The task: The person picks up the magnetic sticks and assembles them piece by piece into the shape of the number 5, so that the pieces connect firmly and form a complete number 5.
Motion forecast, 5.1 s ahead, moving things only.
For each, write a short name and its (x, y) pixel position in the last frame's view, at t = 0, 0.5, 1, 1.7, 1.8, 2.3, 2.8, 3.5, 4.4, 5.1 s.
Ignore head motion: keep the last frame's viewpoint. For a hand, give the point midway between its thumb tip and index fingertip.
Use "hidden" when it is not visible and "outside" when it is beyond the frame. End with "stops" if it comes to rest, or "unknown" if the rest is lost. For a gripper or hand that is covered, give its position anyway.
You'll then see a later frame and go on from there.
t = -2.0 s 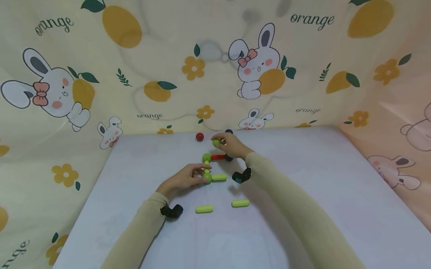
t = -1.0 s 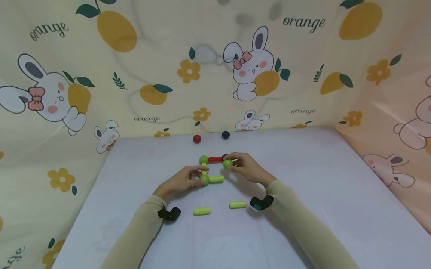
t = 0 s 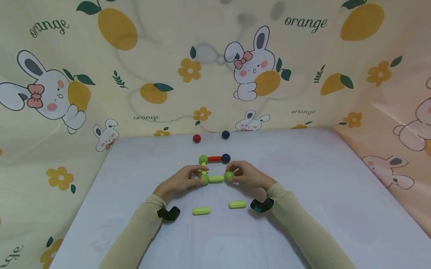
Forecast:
lime green magnetic stick: (237, 205) (237, 205) (237, 205) (237, 205) (237, 205) (237, 205) (237, 205) (237, 205) (237, 205) (237, 190)
right hand: (231, 176) (230, 178) (231, 178) (232, 177) (232, 177) (232, 174) (234, 167) (240, 184) (239, 203) (240, 192)

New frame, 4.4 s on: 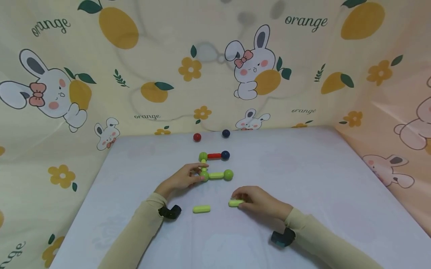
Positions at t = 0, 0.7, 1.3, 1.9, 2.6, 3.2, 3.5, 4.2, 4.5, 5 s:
lime green magnetic stick: (237, 203) (237, 189) (234, 187) (230, 186) stops
left hand: (211, 172) (211, 172) (211, 172) (211, 172) (211, 172) (211, 172) (211, 172) (209, 168) (205, 163) (199, 154)
right hand: (239, 202) (240, 190) (236, 186) (233, 184) (234, 182) (234, 170) stops

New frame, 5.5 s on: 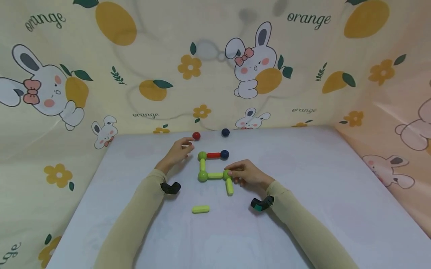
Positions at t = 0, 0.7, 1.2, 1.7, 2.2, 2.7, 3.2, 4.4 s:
red magnetic ball: (196, 136) (196, 136) (192, 141) (191, 140) (197, 148) (214, 175) (224, 191) (229, 199)
left hand: (198, 143) (201, 135) (199, 143) (198, 139) (203, 147) (221, 175) (231, 192) (235, 200)

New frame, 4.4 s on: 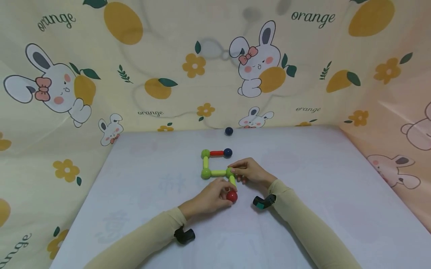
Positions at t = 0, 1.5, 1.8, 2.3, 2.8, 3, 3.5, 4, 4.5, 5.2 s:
lime green magnetic stick: (204, 206) (204, 206) (204, 206) (204, 206) (204, 204) (204, 205) (212, 198) (218, 196) stops
left hand: (238, 198) (217, 191) (211, 195) (207, 203) (206, 204) (207, 205) (215, 198) (221, 198) stops

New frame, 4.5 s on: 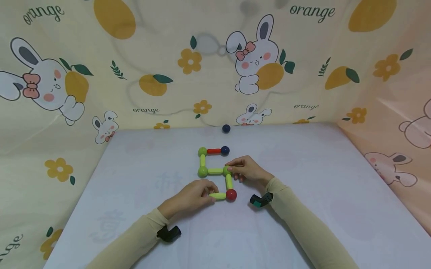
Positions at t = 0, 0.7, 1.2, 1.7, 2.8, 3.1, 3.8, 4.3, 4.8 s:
left hand: (221, 197) (221, 196) (221, 196) (221, 196) (217, 151) (221, 142) (222, 131) (231, 128) (229, 139)
right hand: (231, 168) (233, 165) (234, 191) stops

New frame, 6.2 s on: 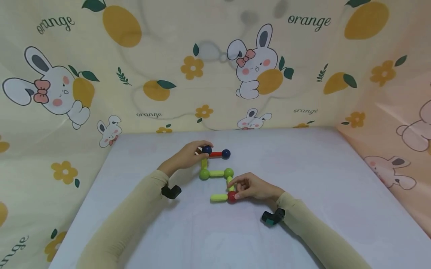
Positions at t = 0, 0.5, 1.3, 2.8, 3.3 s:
dark blue magnetic ball: (207, 150) (198, 156) (194, 172) (199, 188) (205, 196)
left hand: (215, 151) (206, 155) (201, 171) (207, 188) (212, 196)

